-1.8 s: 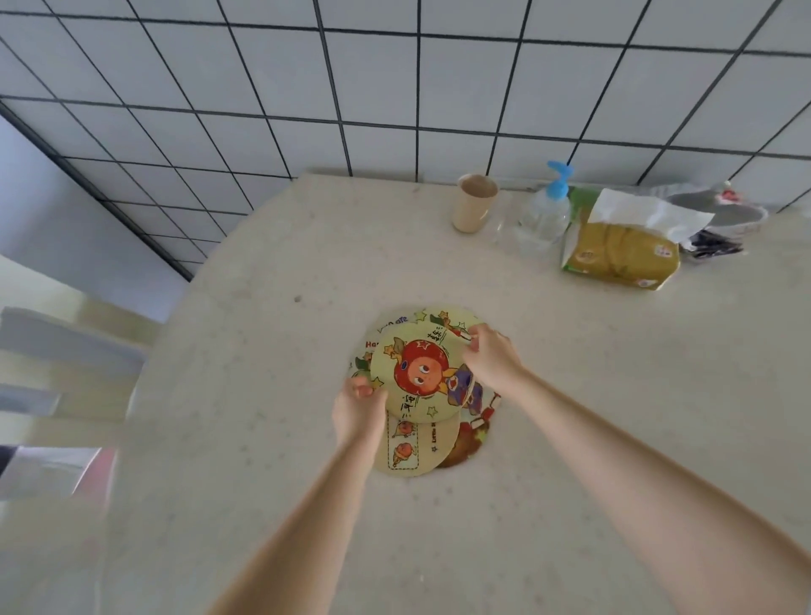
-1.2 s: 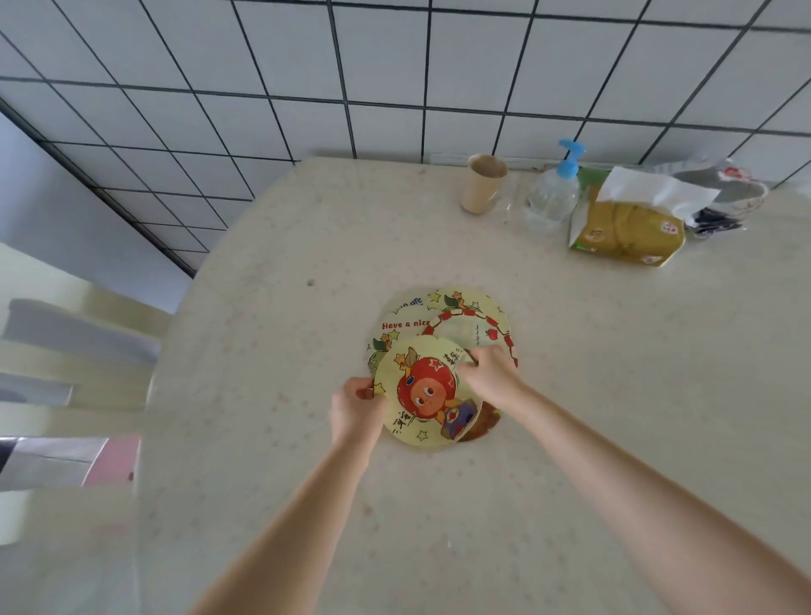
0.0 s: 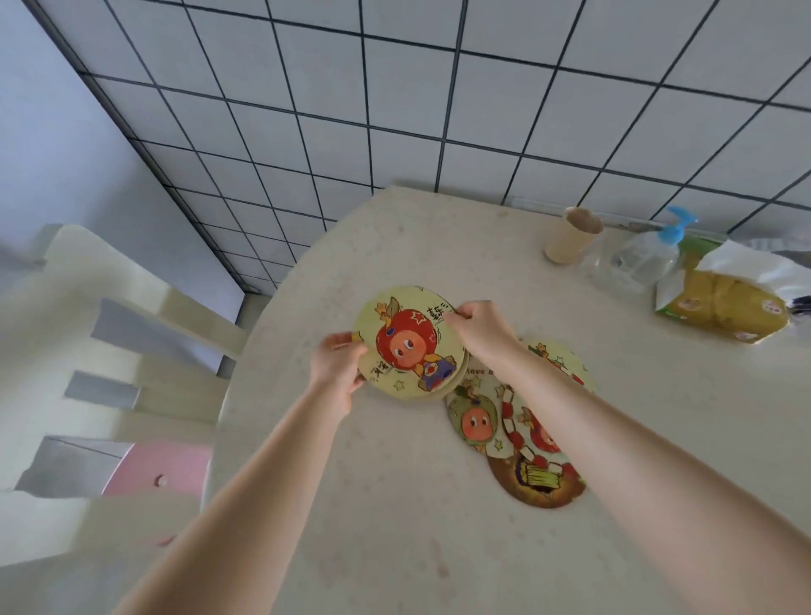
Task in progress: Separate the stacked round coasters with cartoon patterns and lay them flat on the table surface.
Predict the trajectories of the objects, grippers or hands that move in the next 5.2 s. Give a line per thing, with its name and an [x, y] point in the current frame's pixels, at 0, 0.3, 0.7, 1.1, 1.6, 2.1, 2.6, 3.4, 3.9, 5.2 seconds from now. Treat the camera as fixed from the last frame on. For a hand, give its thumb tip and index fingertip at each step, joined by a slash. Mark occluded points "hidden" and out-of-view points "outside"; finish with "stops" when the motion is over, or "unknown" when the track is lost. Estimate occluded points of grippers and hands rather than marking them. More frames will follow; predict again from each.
green coaster with red apple character: [409, 342] [390, 304] [398, 310] [397, 305] [394, 409] [373, 481] [376, 474] stops
tan coaster with cartoon strip: [413, 355] [393, 317] [401, 318] stops
coaster with red checkered rim: [545, 425] [545, 425] [545, 425] [545, 425] [545, 425] [545, 425] [545, 425] [553, 414] [502, 402] [473, 601]
"Have a nice day" coaster: [484, 410] [484, 410] [484, 410] [484, 410] [484, 410] [484, 410] [484, 410] [492, 394] [499, 402] hidden
left hand: [365, 349]/[363, 339] [350, 301]/[350, 291] [360, 308]/[359, 301] [355, 312]/[355, 307] [344, 419]/[343, 413] [323, 495]/[330, 479] [355, 461]/[359, 439] [517, 407]/[508, 390] [459, 401]/[458, 395] outside
right hand: [447, 311]/[455, 327] [428, 280]/[423, 290] [433, 281]/[435, 292] [437, 279]/[439, 295] [435, 388]/[426, 384] [423, 469]/[422, 447] [498, 449]/[495, 434] [605, 422]/[595, 423] [550, 388]/[544, 384] [528, 599]/[513, 594]

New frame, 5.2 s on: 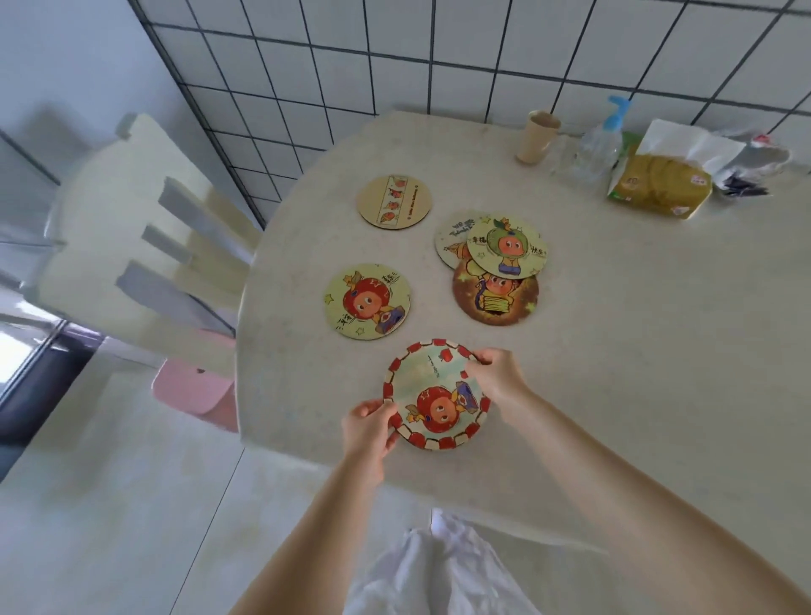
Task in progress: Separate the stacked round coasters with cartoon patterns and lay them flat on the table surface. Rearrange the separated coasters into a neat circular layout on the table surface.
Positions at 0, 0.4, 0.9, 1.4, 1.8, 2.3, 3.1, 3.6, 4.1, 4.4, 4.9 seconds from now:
coaster with red checkered rim: [437, 394] [433, 417] [498, 447] [618, 485] [604, 483] [589, 476] [584, 469] stops
green coaster with green apple character: [507, 246] [507, 246] [507, 246] [507, 246] [507, 246] [507, 246] [507, 246] [501, 253] [498, 261] [493, 295] [496, 297]
left hand: [395, 407]/[391, 407] [388, 436]/[386, 435] [449, 454]/[447, 448] [569, 489]/[568, 479] [563, 499]/[561, 481] [541, 488]/[533, 459] [472, 281]/[470, 267] [474, 238]/[482, 227] [467, 241]/[471, 239] [465, 286]/[466, 288] [467, 291]/[467, 293]
right hand: [469, 362]/[460, 364] [465, 382]/[457, 389] [550, 421]/[535, 425] [681, 474]/[674, 465] [671, 471]/[661, 462] [658, 455]/[644, 456] [566, 278]/[555, 278] [550, 251]/[543, 248] [527, 244]/[527, 239] [525, 275]/[519, 263] [529, 274]/[527, 260]

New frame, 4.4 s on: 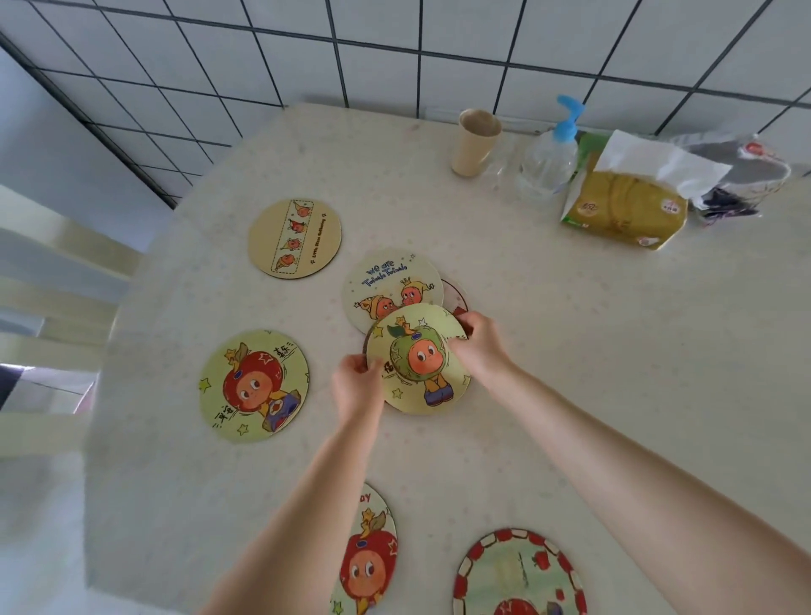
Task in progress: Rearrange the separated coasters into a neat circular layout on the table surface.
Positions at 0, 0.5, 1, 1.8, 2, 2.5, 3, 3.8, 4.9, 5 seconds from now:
green coaster with green apple character: [419, 358] [425, 357] [447, 373] [707, 607] outside outside outside outside hidden hidden
brown cartoon coaster: [412, 363] [412, 360] [438, 385] outside outside outside [679, 609] stops
left hand: [377, 358]/[378, 361] [379, 366]/[381, 366] [405, 388]/[407, 387] outside outside outside outside outside [397, 387]/[391, 370] [371, 354]/[364, 338]
right hand: [451, 344]/[444, 326] [458, 337]/[459, 313] [488, 345]/[482, 331] [783, 590]/[760, 567] [780, 610]/[756, 581] [777, 614]/[763, 607] outside outside [548, 347]/[536, 345] [515, 320]/[505, 322]

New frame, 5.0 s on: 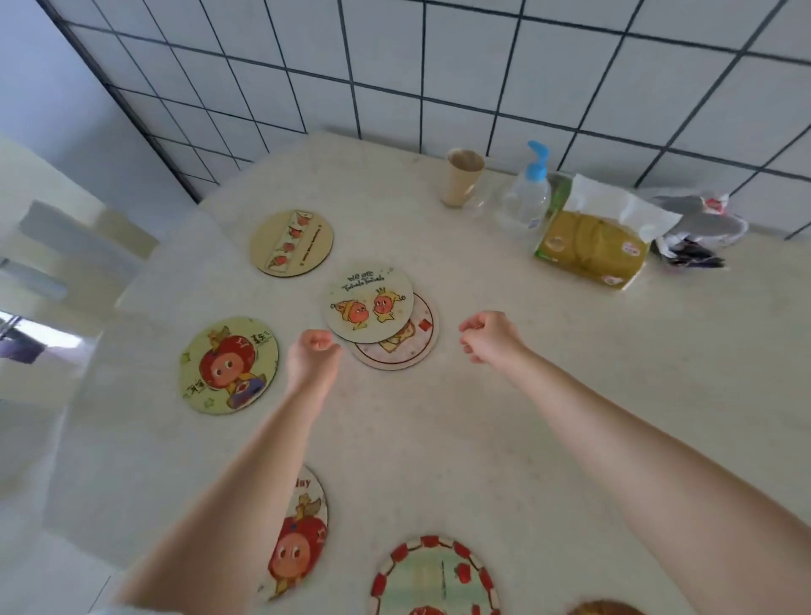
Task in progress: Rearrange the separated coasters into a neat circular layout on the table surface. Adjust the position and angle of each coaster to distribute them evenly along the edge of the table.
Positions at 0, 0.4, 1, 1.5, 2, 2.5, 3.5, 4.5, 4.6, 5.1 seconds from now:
"Twinkle Twinkle" coaster: [369, 302] [367, 302] [380, 310] [389, 320] [411, 336] [576, 456] outside outside outside outside
pink coaster with toast cartoon: [398, 337] [398, 337] [398, 337] [393, 328] [415, 348] [575, 464] outside outside stops
left hand: [333, 348]/[330, 334] [329, 306]/[317, 292] [339, 311]/[339, 300] [344, 328]/[347, 312] [365, 347]/[365, 331] [519, 462]/[523, 443] outside outside outside outside
right hand: [468, 333]/[458, 334] [416, 302]/[424, 298] [419, 299]/[411, 301] [426, 317]/[416, 307] [447, 326]/[440, 314] [629, 454]/[623, 446] outside outside outside outside

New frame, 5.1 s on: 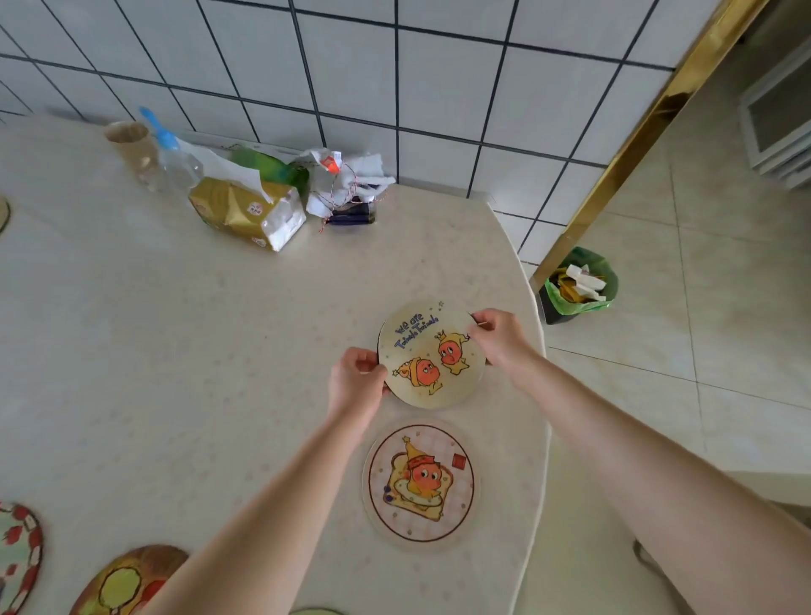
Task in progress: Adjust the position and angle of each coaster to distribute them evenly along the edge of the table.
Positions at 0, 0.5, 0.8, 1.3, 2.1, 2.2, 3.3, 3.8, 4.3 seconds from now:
green coaster with green apple character: [317, 611] [317, 611] [317, 611] [317, 611] [317, 611] [317, 611] [317, 611] [317, 611] outside
brown cartoon coaster: [129, 586] [129, 586] [129, 586] [129, 586] [129, 586] [129, 586] [129, 586] [129, 586] [154, 612]
"Twinkle Twinkle" coaster: [431, 354] [444, 322] stops
left hand: [378, 370]/[380, 361] [399, 335]/[397, 325] [400, 339]/[397, 328] [401, 352]/[397, 343] [390, 315]/[393, 304] [388, 327]/[393, 319] [352, 459]/[363, 448] [309, 505]/[321, 488] outside
right hand: [470, 327]/[463, 322] [485, 301]/[470, 283] [487, 304]/[476, 286] [492, 297]/[480, 290] [499, 331]/[497, 316] [502, 346]/[499, 328] [468, 452]/[463, 433] [446, 506]/[436, 493] outside

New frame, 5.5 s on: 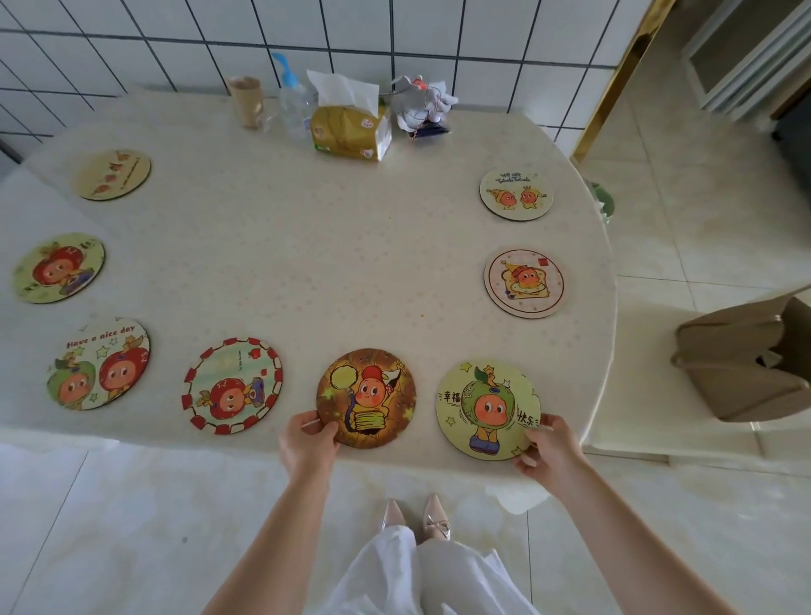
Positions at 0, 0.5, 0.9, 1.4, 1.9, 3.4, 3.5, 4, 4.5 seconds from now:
"Have a nice day" coaster: [99, 363] [99, 363] [99, 363] [99, 363] [116, 365] [92, 362] [88, 360] [71, 359] [59, 359]
left hand: [333, 424]/[322, 415] [329, 423]/[320, 413] [312, 427]/[307, 417] [120, 404]/[118, 395] [70, 384]/[51, 382] [42, 387]/[35, 371] [40, 384]/[33, 367] [29, 379]/[22, 365] outside
right hand: [532, 440]/[531, 422] [538, 422]/[537, 409] [493, 389]/[493, 365] [279, 361]/[285, 347] [235, 350]/[236, 333] [261, 387]/[265, 383] [258, 387]/[268, 376] [173, 354]/[180, 345] [82, 302]/[88, 296]

